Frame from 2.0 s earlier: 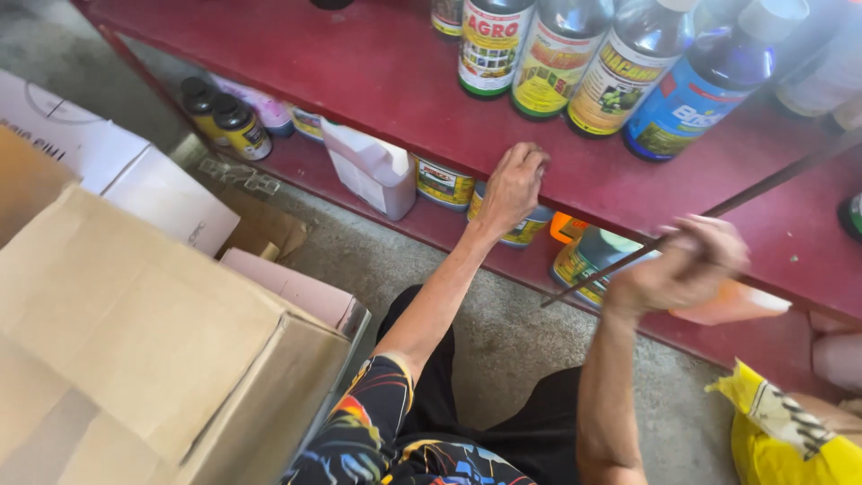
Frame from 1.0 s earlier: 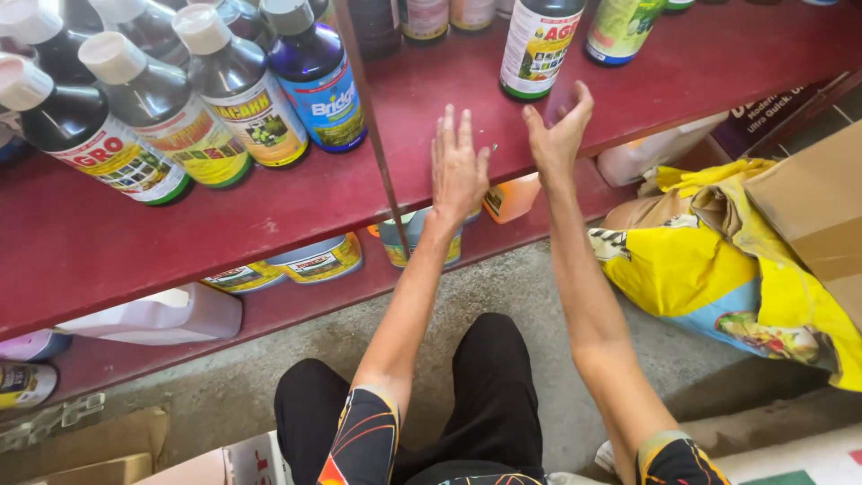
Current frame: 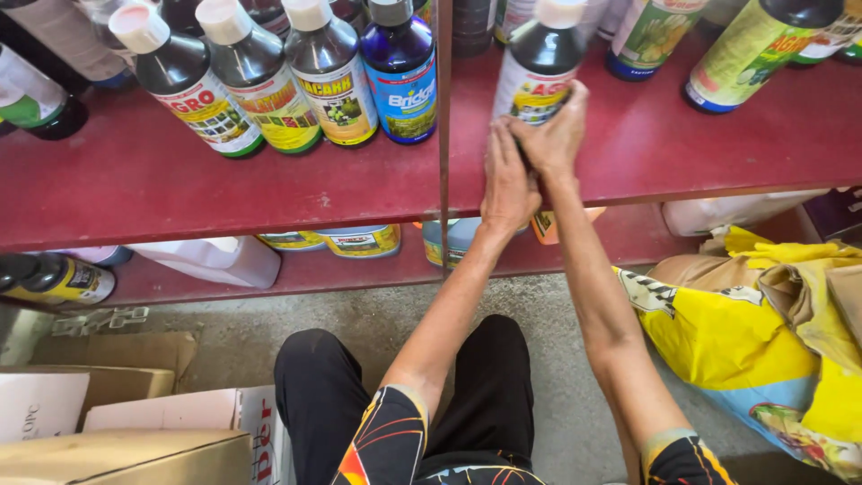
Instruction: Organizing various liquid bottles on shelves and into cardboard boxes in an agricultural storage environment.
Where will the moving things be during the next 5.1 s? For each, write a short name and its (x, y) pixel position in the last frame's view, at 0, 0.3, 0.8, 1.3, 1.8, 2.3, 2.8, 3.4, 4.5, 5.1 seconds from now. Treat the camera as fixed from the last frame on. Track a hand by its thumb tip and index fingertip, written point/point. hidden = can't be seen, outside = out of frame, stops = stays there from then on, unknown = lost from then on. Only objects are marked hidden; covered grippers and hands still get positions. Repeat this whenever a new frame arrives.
dark AGRO bottle with white cap: (536, 74) (510, 60) (498, 34) (476, 21) (476, 21) (476, 21) (476, 21) (476, 21) (476, 21) (471, 32)
dark green-capped bottle with white and green label: (653, 34) (653, 34) (653, 34) (653, 34) (653, 34) (653, 34) (653, 34) outside (567, 47) (567, 47)
left hand: (533, 174)/(500, 124) (518, 152)/(480, 105) (522, 129)/(476, 89) (504, 147)/(479, 92) (526, 136)/(502, 90) (539, 134)/(518, 92) (604, 150)/(597, 104) (591, 154)/(573, 111) (477, 145)/(456, 113) (476, 151)/(456, 119)
right hand: (506, 115)/(568, 81) (501, 119)/(542, 67) (483, 83)/(522, 41) (498, 90)/(527, 59) (546, 142)/(567, 114) (551, 141)/(574, 112) (627, 42)/(708, 9) (642, 34)/outside (493, 93)/(542, 42) (452, 72)/(504, 28)

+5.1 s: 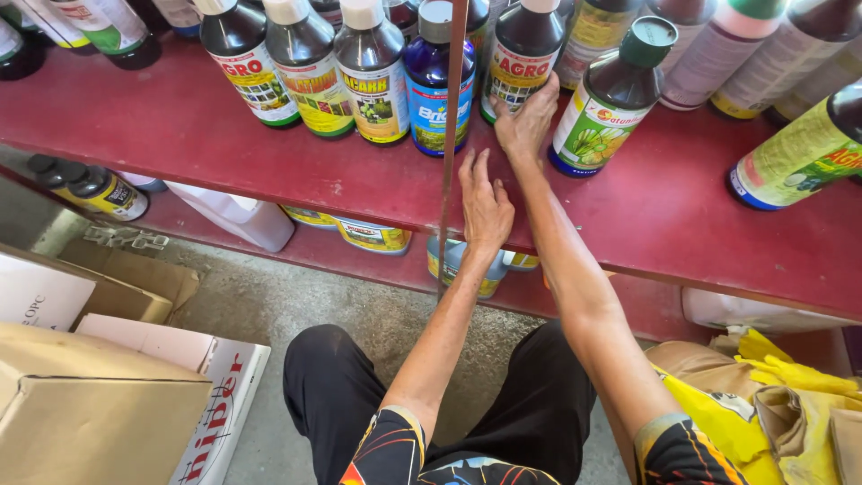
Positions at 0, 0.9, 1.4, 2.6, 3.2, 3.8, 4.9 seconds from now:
dark AGRO bottle with white cap: (520, 65) (495, 106) (490, 106) (495, 98) (482, 103) (526, 117) (526, 117)
dark green-capped bottle with white and green label: (609, 105) (598, 96) (554, 63) (535, 24) (570, 30) (570, 30) hidden
dark bottle with lime-green label: (801, 151) (801, 151) (801, 151) (801, 151) (801, 151) (764, 114) (644, 86)
left hand: (498, 183)/(484, 147) (490, 173)/(451, 137) (487, 173)/(446, 138) (485, 166)/(452, 133) (477, 165)/(453, 143) (543, 188)/(546, 168) (609, 178)/(599, 122)
right hand: (494, 99)/(553, 68) (574, 154)/(629, 129) (538, 109)/(575, 78) (514, 85)/(539, 48) (506, 161)/(537, 118) (711, 143)/(803, 123) (614, 138)/(683, 99)

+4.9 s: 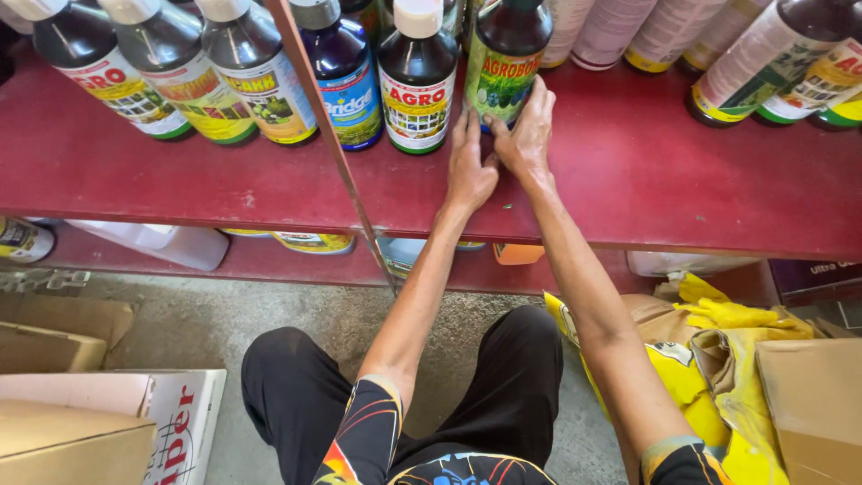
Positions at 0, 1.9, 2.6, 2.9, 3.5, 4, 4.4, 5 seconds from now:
left hand: (493, 155)/(472, 105) (396, 292)/(400, 247) outside/(158, 467) outside outside outside outside outside
right hand: (490, 117)/(538, 72) (441, 139)/(438, 134) (394, 323)/(405, 303) outside outside outside outside outside

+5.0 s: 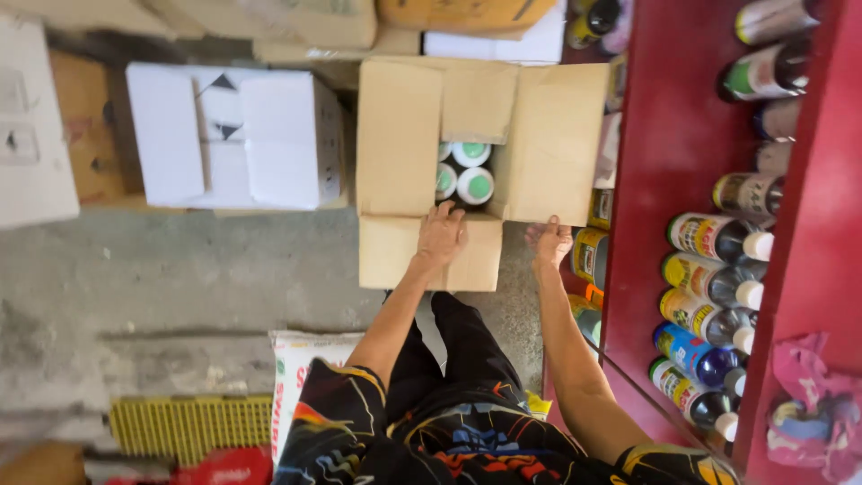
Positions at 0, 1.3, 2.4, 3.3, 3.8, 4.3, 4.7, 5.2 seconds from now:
plain tan cardboard box: (451, 148) (439, 161) (439, 165) (577, 184) stops
white bottle with green cap: (475, 186) (475, 186) (469, 192) (498, 308) (588, 427) outside outside outside
left hand: (460, 229)/(459, 215) (379, 205)/(337, 186) (369, 211)/(334, 194) (475, 267)/(501, 270) (553, 346)/(573, 357) outside outside outside
right hand: (556, 214)/(552, 213) (484, 192)/(488, 187) (463, 204)/(482, 181) (502, 362)/(551, 335) outside outside outside outside

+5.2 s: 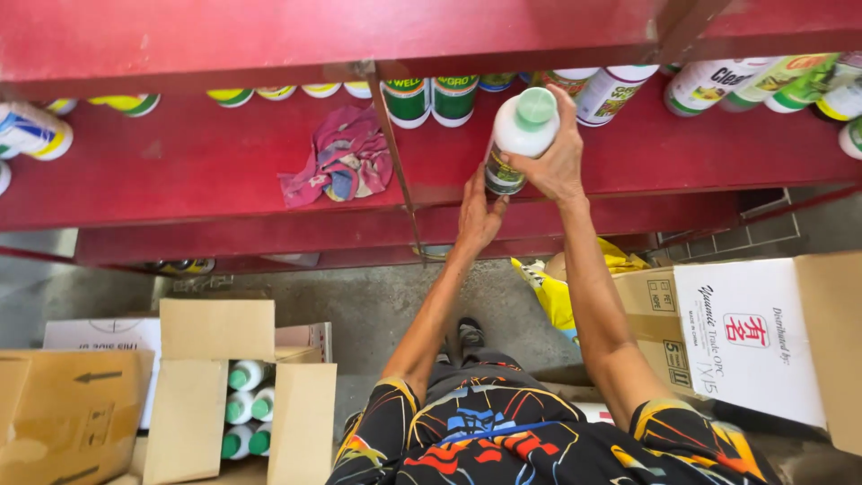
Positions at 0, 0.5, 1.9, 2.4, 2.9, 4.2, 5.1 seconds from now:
white bottle with green cap: (520, 139) (483, 94) outside outside hidden (648, 40) (648, 40)
left hand: (507, 197)/(480, 160) (481, 166)/(454, 121) (636, 79)/(628, 28) (630, 73)/(627, 26) (639, 64)/(630, 24) (456, 224)/(421, 209) (293, 430)/(252, 447)
right hand: (508, 147)/(559, 80) (462, 132)/(519, 95) (646, 43)/(695, 5) (643, 30)/(684, 4) (642, 29)/(671, 8) (459, 216)/(446, 196) (282, 425)/(255, 414)

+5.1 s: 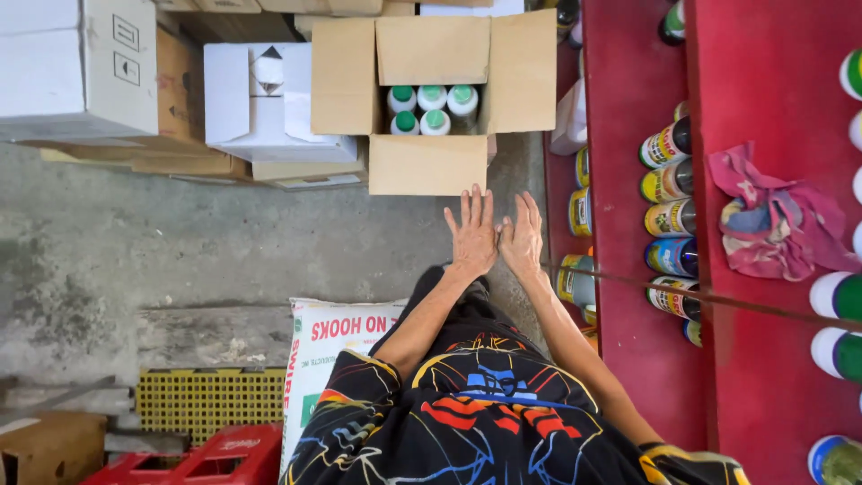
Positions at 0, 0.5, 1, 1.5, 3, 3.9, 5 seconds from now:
plain tan cardboard box: (431, 97) (431, 97) (431, 97) (441, 93) (449, 67) stops
white bottle with green cap: (435, 124) (435, 124) (435, 124) (438, 130) (569, 187) (701, 376) outside
left hand: (497, 225)/(486, 190) (453, 158)/(440, 131) (433, 131)/(422, 104) (430, 131)/(426, 119) (551, 137)/(574, 146) (711, 339)/(720, 366) outside
right hand: (507, 218)/(519, 193) (459, 147)/(462, 129) (432, 113)/(444, 92) (429, 120)/(442, 101) (538, 176)/(591, 162) (705, 373)/(776, 420) outside

